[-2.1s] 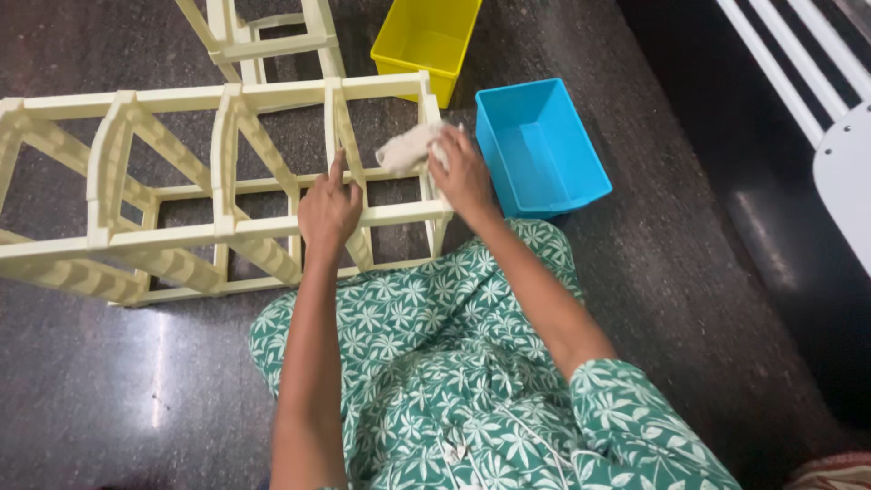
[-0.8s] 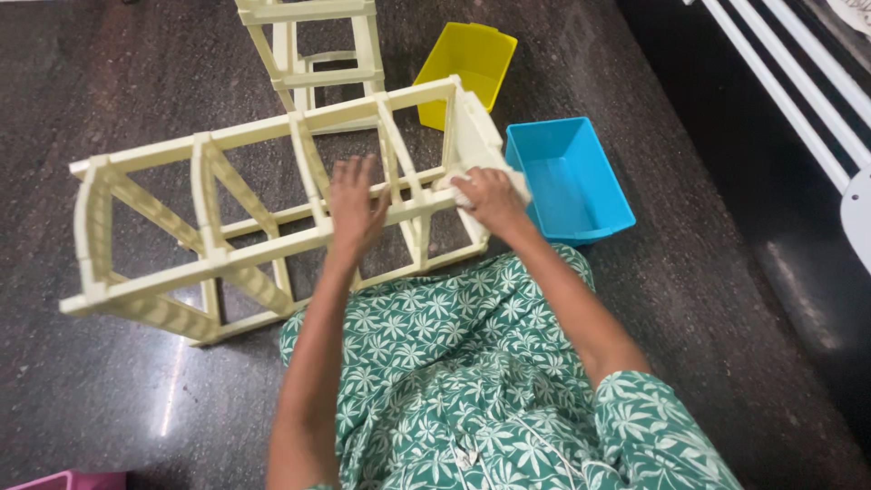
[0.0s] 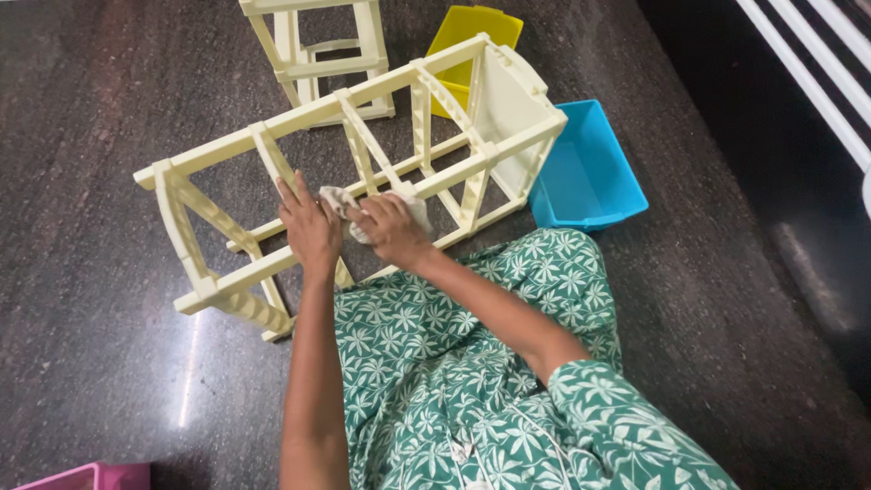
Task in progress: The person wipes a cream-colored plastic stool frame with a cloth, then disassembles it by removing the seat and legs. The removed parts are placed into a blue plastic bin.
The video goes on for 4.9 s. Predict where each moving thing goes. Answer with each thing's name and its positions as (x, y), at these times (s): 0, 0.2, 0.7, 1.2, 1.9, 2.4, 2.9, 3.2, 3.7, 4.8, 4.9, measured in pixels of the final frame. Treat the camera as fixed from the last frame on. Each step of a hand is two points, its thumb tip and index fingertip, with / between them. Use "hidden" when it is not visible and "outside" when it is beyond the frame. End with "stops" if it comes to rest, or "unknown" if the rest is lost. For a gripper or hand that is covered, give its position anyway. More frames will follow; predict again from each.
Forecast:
large cream plastic rack frame: (361, 184) (362, 177) (367, 179) (362, 171) (365, 172) (351, 183) (348, 182) (346, 180) (353, 185) (347, 217) (349, 211)
off-white wiping cloth: (374, 212) (398, 198) (401, 212) (387, 202) (345, 225) (390, 192) (456, 152) (452, 162) (469, 190) (438, 133) (418, 109)
left hand: (328, 198)/(296, 171) (351, 189)/(319, 171) (354, 181)/(321, 168) (300, 199)/(279, 185) (261, 195)/(247, 180) (321, 204)/(282, 187) (327, 213)/(301, 207) (331, 212)/(307, 214) (349, 244)/(320, 239) (344, 178)/(308, 149) (348, 174)/(315, 154)
right hand: (361, 229)/(345, 208) (395, 212)/(376, 194) (368, 236)/(358, 208) (356, 235)/(361, 203) (308, 257)/(287, 247) (426, 215)/(398, 199) (471, 164)/(470, 142) (447, 168)/(456, 150) (470, 207)/(476, 182) (463, 146)/(461, 118) (429, 116)/(427, 91)

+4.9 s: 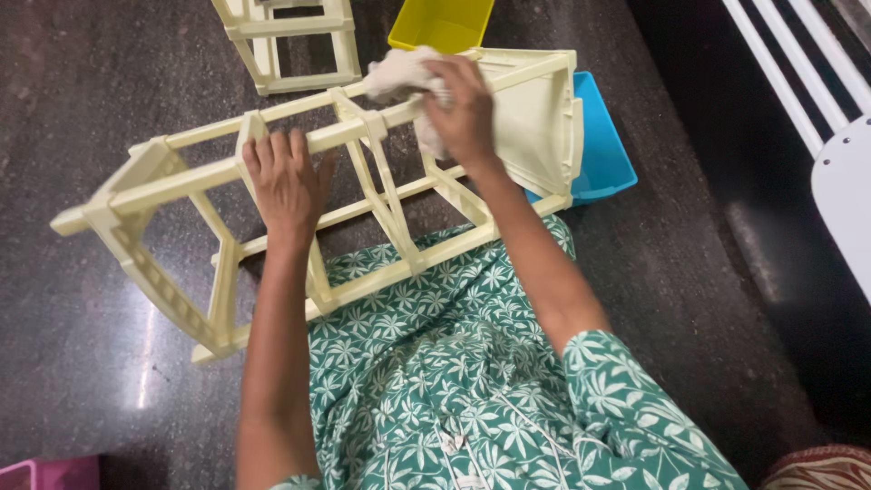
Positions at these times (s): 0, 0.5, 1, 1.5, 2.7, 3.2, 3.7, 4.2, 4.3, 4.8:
large cream plastic rack frame: (333, 193) (335, 176) (331, 153) (327, 175) (321, 163) (325, 165) (331, 165) (343, 168) (342, 167) (334, 165)
off-white wiping cloth: (412, 84) (378, 119) (374, 172) (429, 154) (522, 132) (492, 161) (324, 200) (297, 208) (306, 211) (148, 279)
left hand: (332, 153)/(295, 129) (323, 159)/(302, 140) (323, 203)/(310, 176) (348, 222)/(320, 201) (338, 224)/(317, 192) (299, 202)/(267, 178) (268, 203)/(245, 190) (305, 202)/(275, 179) (312, 206)/(278, 185) (119, 258)/(103, 250)
right hand: (424, 93)/(423, 64) (360, 133)/(373, 112) (359, 194)/(359, 160) (448, 186)/(434, 161) (511, 154)/(507, 124) (508, 156)/(503, 137) (323, 237)/(305, 219) (288, 166)/(284, 151) (314, 144)/(293, 145) (396, 155)/(406, 152)

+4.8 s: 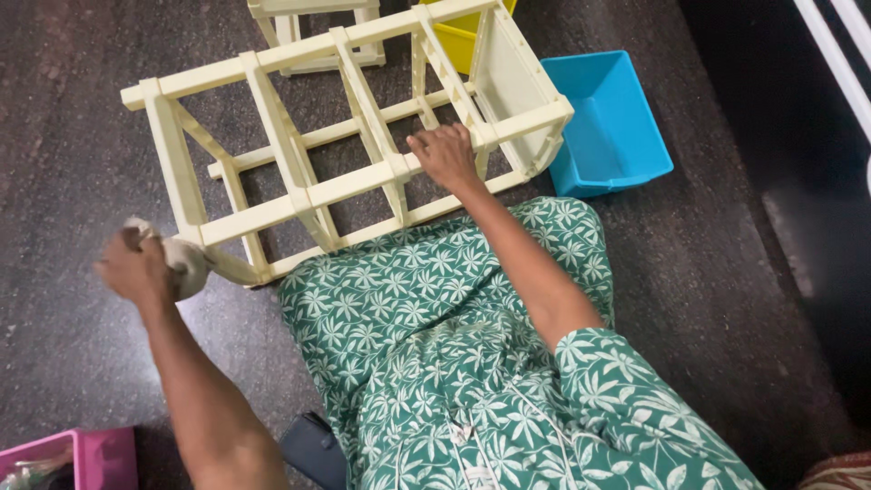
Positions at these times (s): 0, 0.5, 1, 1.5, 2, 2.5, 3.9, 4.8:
large cream plastic rack frame: (351, 147) (349, 148) (347, 148) (351, 144) (350, 142) (346, 145) (332, 147) (349, 134)
off-white wiping cloth: (174, 259) (241, 221) (326, 189) (363, 157) (379, 162) (550, 107) (486, 195) (334, 160)
left hand: (147, 238)/(132, 230) (261, 197)/(258, 187) (352, 182)/(354, 161) (289, 164)/(269, 149) (275, 175)/(267, 178) (308, 193)/(276, 189) (315, 224)/(279, 211) (313, 230)/(294, 219)
right hand: (412, 137)/(423, 134) (415, 139)/(422, 145) (412, 139)/(415, 134) (350, 202)/(347, 162) (404, 190)/(367, 178) (549, 134)/(538, 109) (466, 187)/(490, 155) (285, 190)/(280, 147)

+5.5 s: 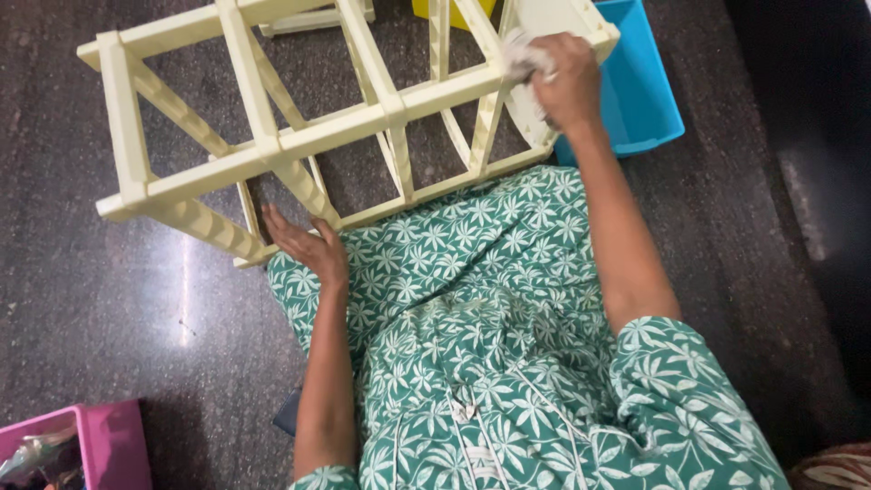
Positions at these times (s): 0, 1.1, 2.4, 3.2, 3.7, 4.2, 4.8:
large cream plastic rack frame: (347, 116) (323, 113) (356, 123) (352, 102) (348, 134) (361, 128) (375, 115)
off-white wiping cloth: (528, 59) (520, 34) (511, 77) (280, 94) (412, 45) (339, 78) (241, 122)
left hand: (313, 216)/(275, 205) (311, 138)/(236, 102) (293, 179)/(284, 166) (292, 163)/(278, 149) (309, 176)/(300, 164) (316, 175)/(305, 163) (340, 164)/(327, 153)
right hand: (538, 71)/(537, 48) (524, 41)/(542, 13) (500, 81)/(535, 48) (237, 138)/(223, 95) (452, 67)/(419, 48) unknown

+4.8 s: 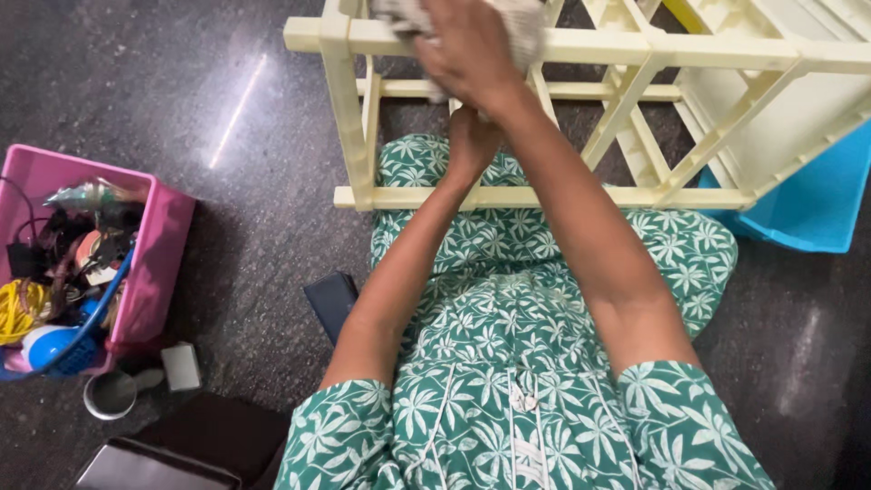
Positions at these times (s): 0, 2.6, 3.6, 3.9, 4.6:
large cream plastic rack frame: (585, 88) (527, 70) (536, 50) (532, 31) (549, 1)
off-white wiping cloth: (470, 27) (619, 51) (684, 47) (666, 9) outside
left hand: (505, 113)/(496, 95) (444, 104)/(416, 79) (575, 85)/(532, 95) (572, 91)/(529, 103) (571, 99)/(529, 104)
right hand: (403, 39)/outside (618, 58)/(631, 42) (661, 71)/(674, 43) outside outside

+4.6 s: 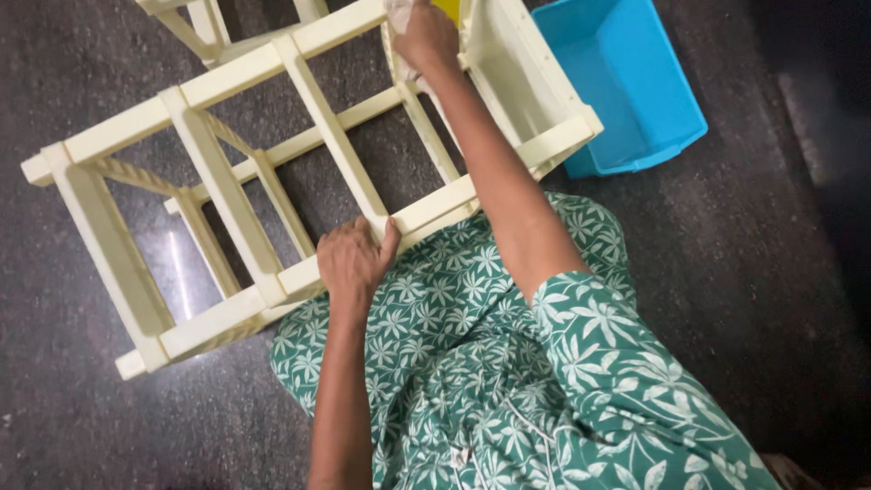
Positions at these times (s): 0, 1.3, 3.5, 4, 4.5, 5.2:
large cream plastic rack frame: (316, 163) (346, 187) (324, 197) (319, 178) (344, 172) (338, 196)
off-white wiping cloth: (403, 27) (536, 113) hidden (359, 63) (169, 167) (289, 237)
left hand: (392, 220)/(366, 239) (383, 234)/(350, 232) (392, 231)/(341, 209) (388, 231)/(346, 207) (409, 221)/(362, 199) (400, 222)/(369, 213)
right hand: (406, 37)/(417, 7) (536, 146)/(530, 125) unknown

